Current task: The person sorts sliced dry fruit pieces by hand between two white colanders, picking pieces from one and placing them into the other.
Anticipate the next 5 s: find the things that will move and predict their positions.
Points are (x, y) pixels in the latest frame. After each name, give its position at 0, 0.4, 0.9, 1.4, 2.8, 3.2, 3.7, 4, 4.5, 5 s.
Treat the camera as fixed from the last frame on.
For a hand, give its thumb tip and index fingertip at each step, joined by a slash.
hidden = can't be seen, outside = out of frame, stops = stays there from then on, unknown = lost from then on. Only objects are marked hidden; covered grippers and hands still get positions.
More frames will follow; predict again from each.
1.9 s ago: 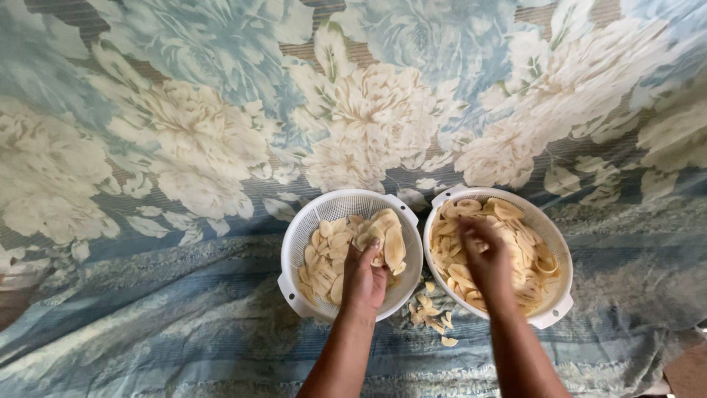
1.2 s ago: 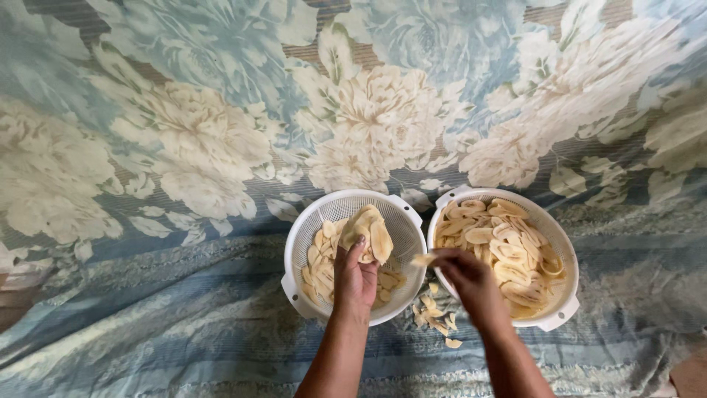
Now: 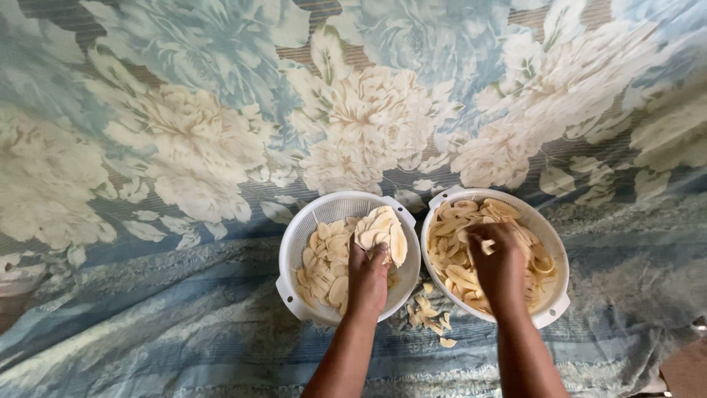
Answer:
bunch of pale banana slices: (381, 232) (395, 237) (388, 238) (387, 233) (395, 241) (383, 236) (385, 236) (387, 236) (389, 230) (398, 240)
left hand: (384, 245)/(371, 223) (401, 255)/(389, 229) (388, 251)/(380, 231) (382, 251)/(376, 225) (384, 247)/(391, 233) (393, 251)/(377, 229) (384, 261)/(375, 222) (384, 253)/(375, 221) (361, 242)/(387, 227) (389, 260)/(390, 224)
right hand: (465, 238)/(465, 231) (405, 257)/(414, 239) (433, 247)/(436, 229) (410, 262)/(412, 246) (415, 246)/(419, 247) (404, 247)/(409, 242) (411, 245)/(412, 235) (409, 248)/(411, 235) (397, 268)/(390, 257) (413, 253)/(413, 233)

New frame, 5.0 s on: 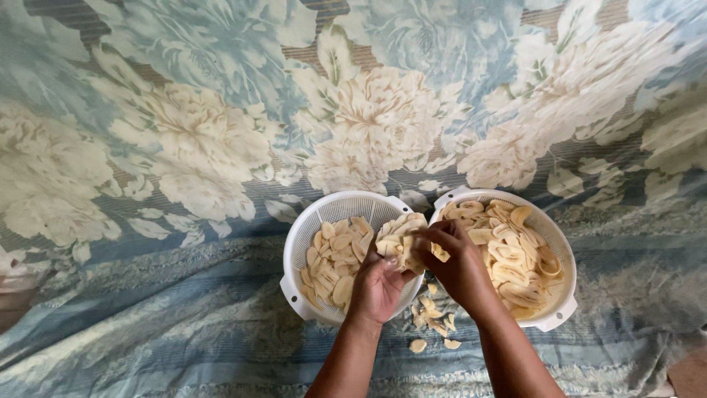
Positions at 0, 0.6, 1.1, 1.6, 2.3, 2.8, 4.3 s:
bunch of pale banana slices: (402, 239) (403, 243) (412, 251) (405, 240) (409, 245) (410, 248) (403, 240)
left hand: (393, 259)/(394, 223) (413, 269)/(396, 227) (406, 269)/(401, 232) (389, 253)/(395, 228) (398, 254)/(401, 231) (403, 259)/(402, 230) (398, 253)/(396, 227)
right hand: (417, 252)/(417, 232) (418, 264)/(422, 250) (465, 220)/(468, 213) (412, 263)/(410, 244) (426, 250)/(425, 245) (433, 245)/(432, 232) (424, 260)/(422, 241)

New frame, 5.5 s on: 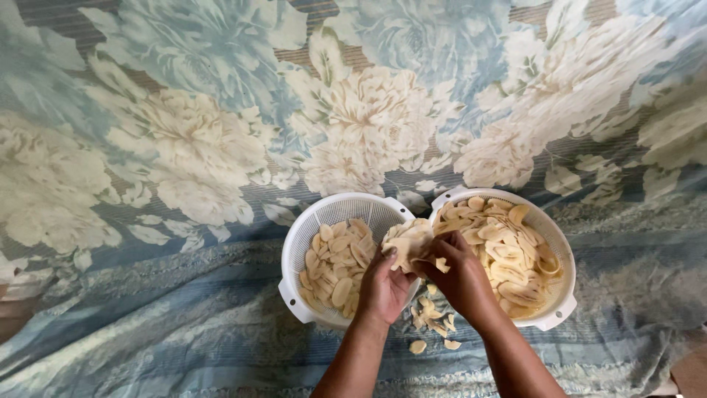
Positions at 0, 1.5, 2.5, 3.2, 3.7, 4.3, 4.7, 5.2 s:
bunch of pale banana slices: (408, 243) (417, 248) (391, 232) (399, 244) (401, 251) (399, 259) (403, 262) (411, 268)
left hand: (392, 250)/(402, 230) (407, 261)/(407, 230) (384, 245)/(381, 218) (400, 258)/(394, 234) (399, 262)/(392, 237) (399, 268)/(397, 241) (401, 270)/(403, 243) (404, 270)/(409, 246)
right hand: (420, 268)/(424, 252) (453, 243)/(454, 230) (482, 205)/(482, 200) (421, 245)/(419, 234) (483, 218)/(482, 209) (404, 255)/(402, 238) (409, 262)/(410, 252) (414, 260)/(410, 246)

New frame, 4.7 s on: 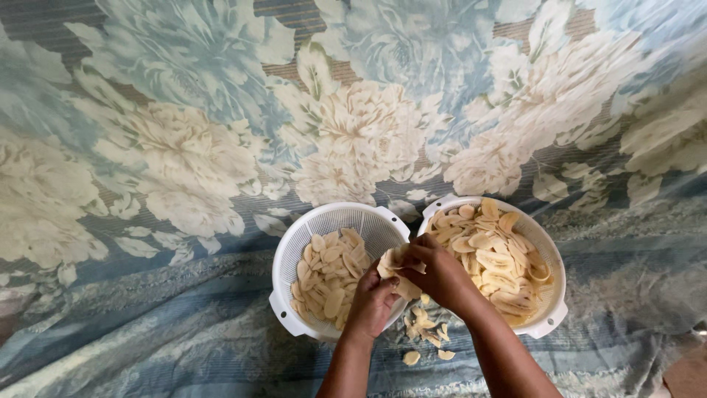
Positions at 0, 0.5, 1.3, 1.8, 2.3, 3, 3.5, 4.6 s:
bunch of pale banana slices: (397, 271) (405, 277) (399, 262) (399, 253) (397, 258) (397, 261) (396, 252) (384, 248)
left hand: (395, 279)/(397, 252) (398, 279)/(403, 255) (387, 277)/(391, 251) (395, 274)/(395, 252) (385, 270)/(391, 254) (387, 272)/(385, 246) (395, 263)/(397, 242) (371, 259)/(367, 238)
right hand: (403, 271)/(404, 261) (408, 269)/(404, 254) (512, 237)/(525, 220) (380, 269)/(394, 260) (399, 272)/(399, 271) (483, 236)/(490, 232) (395, 253)/(403, 242) (461, 236)/(460, 228)

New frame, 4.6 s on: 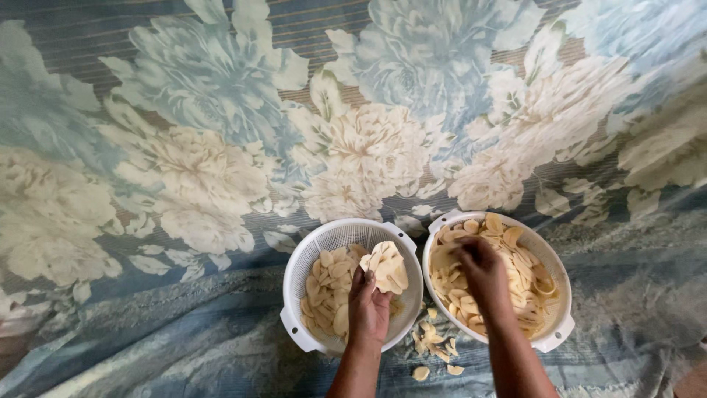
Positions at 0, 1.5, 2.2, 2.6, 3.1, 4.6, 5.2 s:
bunch of pale banana slices: (386, 266) (386, 265) (379, 266) (382, 270) (393, 278) (406, 284) (399, 276)
left hand: (373, 277)/(369, 257) (387, 283)/(382, 261) (371, 279)/(373, 266) (380, 281)/(377, 266) (394, 283)/(397, 269) (407, 288)/(398, 267) (398, 284)/(395, 268)
right hand: (459, 253)/(458, 245) (389, 273)/(390, 262) (392, 273)/(394, 271) (393, 273)/(397, 265) (402, 275)/(408, 257) (436, 249)/(429, 246) (420, 279)/(424, 264)

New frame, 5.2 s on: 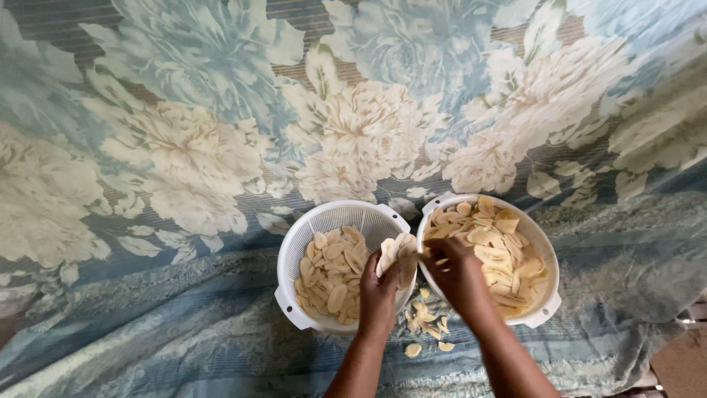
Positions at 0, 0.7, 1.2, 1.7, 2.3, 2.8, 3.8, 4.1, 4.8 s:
bunch of pale banana slices: (398, 256) (392, 262) (388, 252) (387, 250) (381, 249) (381, 246) (392, 261) (388, 269) (393, 259)
long thin banana slice: hidden hidden (421, 246) (465, 215) hidden hidden hidden hidden hidden
left hand: (396, 264)/(393, 248) (396, 268)/(393, 249) (384, 262)/(374, 245) (382, 256)/(375, 237) (376, 257)/(371, 237) (378, 259)/(368, 237) (376, 255)/(384, 248) (379, 257)/(388, 252) (371, 257)/(386, 256)
right hand: (419, 259)/(424, 245) (402, 262)/(410, 244) (442, 239)/(440, 226) (481, 206)/(478, 193) (512, 228)/(510, 224) (400, 272)/(391, 262) (422, 259)/(422, 241) (393, 255)/(391, 243) (397, 290)/(388, 280)

